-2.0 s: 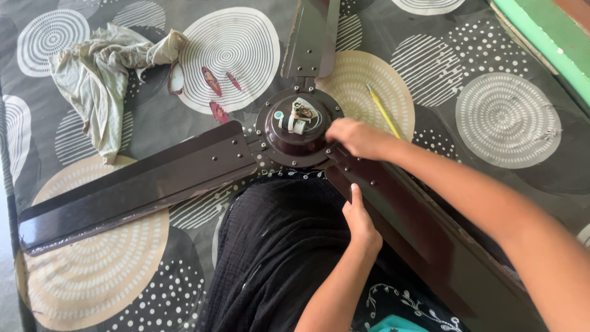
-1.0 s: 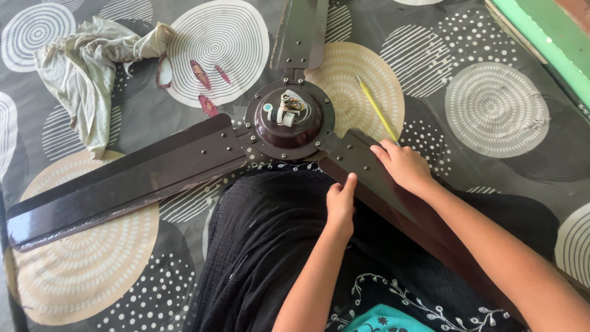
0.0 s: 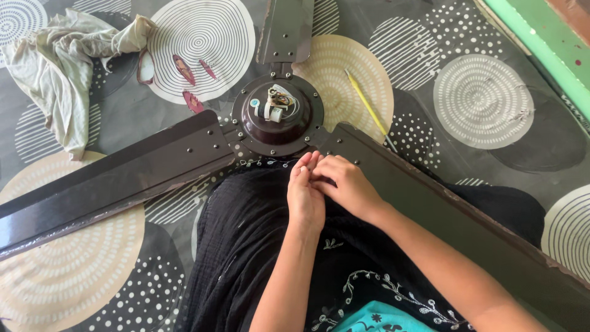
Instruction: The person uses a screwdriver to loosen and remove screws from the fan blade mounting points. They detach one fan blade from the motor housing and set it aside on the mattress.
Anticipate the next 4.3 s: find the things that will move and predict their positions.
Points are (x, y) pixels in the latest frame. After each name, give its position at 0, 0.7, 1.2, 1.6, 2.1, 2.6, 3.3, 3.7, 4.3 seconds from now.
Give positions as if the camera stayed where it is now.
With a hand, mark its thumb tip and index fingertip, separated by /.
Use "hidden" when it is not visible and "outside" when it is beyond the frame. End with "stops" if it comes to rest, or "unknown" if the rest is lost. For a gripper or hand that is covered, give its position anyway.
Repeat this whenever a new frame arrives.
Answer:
small metal screw: (311, 172) (317, 160) (333, 164) (336, 164) (359, 151) (354, 152) (345, 164) (343, 158) (315, 122)
left hand: (301, 165)/(308, 152) (312, 161)/(321, 146) (333, 166)/(345, 159) (334, 172)/(347, 154) (338, 170)/(346, 160) (329, 159)/(337, 157) (340, 158)/(339, 167) (323, 155)/(329, 154) (294, 153)/(311, 164)
right hand: (316, 187)/(315, 177) (323, 163)/(320, 155) (338, 166)/(331, 155) (342, 167)/(335, 159) (363, 151)/(356, 146) (355, 155)/(353, 147) (347, 169)/(344, 160) (349, 161)/(345, 154) (320, 127)/(317, 123)

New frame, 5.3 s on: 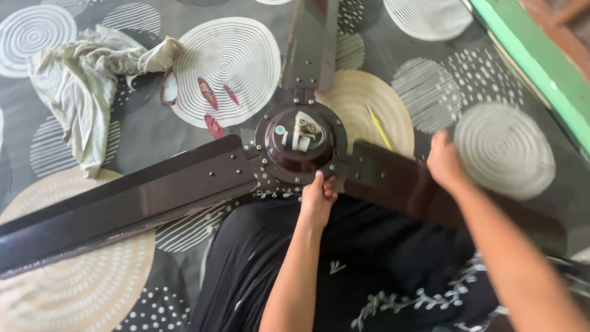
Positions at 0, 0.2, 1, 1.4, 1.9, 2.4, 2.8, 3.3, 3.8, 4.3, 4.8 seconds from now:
dark brown ceiling fan: (301, 143) (299, 136) (305, 138) (305, 138) (305, 138) (305, 138) (305, 138) (303, 132) (301, 133) (302, 130) (305, 126)
small metal screw: (426, 145) (441, 144) hidden hidden hidden hidden hidden hidden (347, 138) (338, 137) hidden
left hand: (320, 170)/(336, 176) (323, 167)/(338, 175) (430, 282)/(423, 265) (466, 251)/(458, 243) (509, 270)/(507, 267) (387, 201)/(390, 216) (324, 177)/(335, 182) (355, 182)/(358, 179) (375, 176)/(371, 190) (364, 174)/(362, 190) (314, 151)/(328, 160)
right hand: (435, 137)/(439, 135) (441, 145)/(445, 139) (472, 238)/(466, 240) (471, 223)/(471, 221) (383, 180)/(371, 173) (393, 183)/(377, 176) (409, 189)/(398, 184) (506, 179)/(502, 173) (350, 140)/(349, 132) (344, 141)/(342, 135) (347, 132)/(346, 125)

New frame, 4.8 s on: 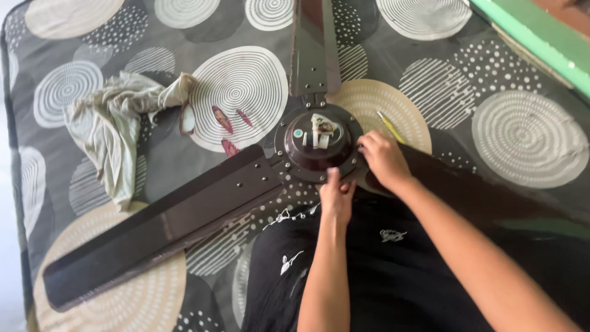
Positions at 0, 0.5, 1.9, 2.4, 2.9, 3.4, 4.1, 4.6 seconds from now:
left hand: (327, 167)/(341, 177) (357, 184)/(363, 193) (412, 197)/(407, 203) (410, 203)/(409, 213) (418, 199)/(415, 212) (414, 202)/(409, 205) (419, 202)/(414, 209) (419, 200)/(419, 206)
right hand: (360, 150)/(359, 144) (361, 147)/(356, 141) (369, 141)/(365, 138) (372, 138)/(368, 137) (366, 139)/(365, 139) stops

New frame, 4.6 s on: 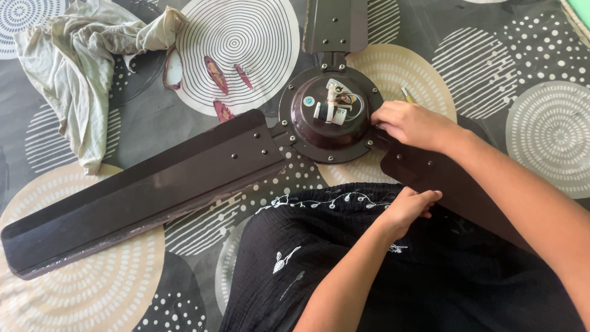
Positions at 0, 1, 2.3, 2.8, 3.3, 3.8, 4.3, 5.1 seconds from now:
small metal screw: hidden hidden hidden (378, 123) (377, 123) (378, 123) (379, 125) (410, 105)
left hand: (440, 193)/(439, 199) (437, 192)/(435, 196) (435, 181)/(433, 193) (433, 178)/(428, 193) (429, 178)/(427, 188) (430, 176)/(426, 185) (424, 170)/(423, 174) (426, 175)/(427, 173)
right hand: (382, 128)/(374, 121) (386, 133)/(373, 127) (386, 128)/(371, 123) (380, 127)/(382, 116) (388, 126)/(377, 115) (386, 125)/(379, 117) (380, 127)/(387, 120) (410, 108)/(409, 101)

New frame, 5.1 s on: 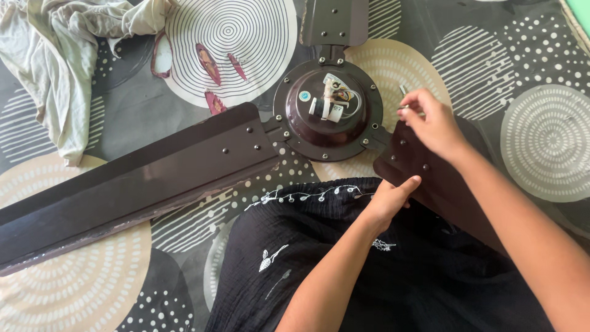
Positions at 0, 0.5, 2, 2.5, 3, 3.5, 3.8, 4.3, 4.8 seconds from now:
small metal screw: (404, 107) (384, 120) (369, 127) (376, 125) (375, 126) (373, 128) hidden hidden hidden
right hand: (404, 110)/(403, 103) (389, 121)/(384, 112) (383, 131)/(371, 126) (384, 130)/(374, 114) (380, 130)/(371, 117) (386, 131)/(376, 132) (373, 132)/(380, 123) (376, 129)/(382, 122) (378, 128)/(375, 120)

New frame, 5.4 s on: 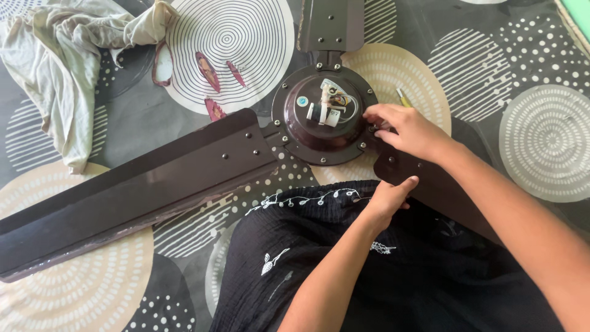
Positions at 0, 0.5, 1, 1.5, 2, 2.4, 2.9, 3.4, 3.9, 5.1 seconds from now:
small metal screw: (372, 127) (390, 122) (407, 118) (403, 133) (387, 135) (380, 129) (385, 165) (385, 162) (383, 131) (379, 129)
left hand: (415, 177)/(415, 178) (396, 170)/(387, 184) (389, 167)/(390, 183) (389, 169)/(384, 179) (389, 171)/(373, 178) (386, 169)/(373, 180) (385, 170)/(384, 168) (384, 165)/(381, 165) (343, 156)/(351, 178) (399, 185)/(389, 193)
right hand: (379, 134)/(369, 117) (377, 136)/(374, 128) (415, 121)/(416, 116) (413, 134)/(407, 128) (395, 132)/(388, 130) (386, 130)/(380, 122) (394, 168)/(387, 163) (391, 166)/(389, 157) (387, 135)/(384, 126) (385, 131)/(379, 124)

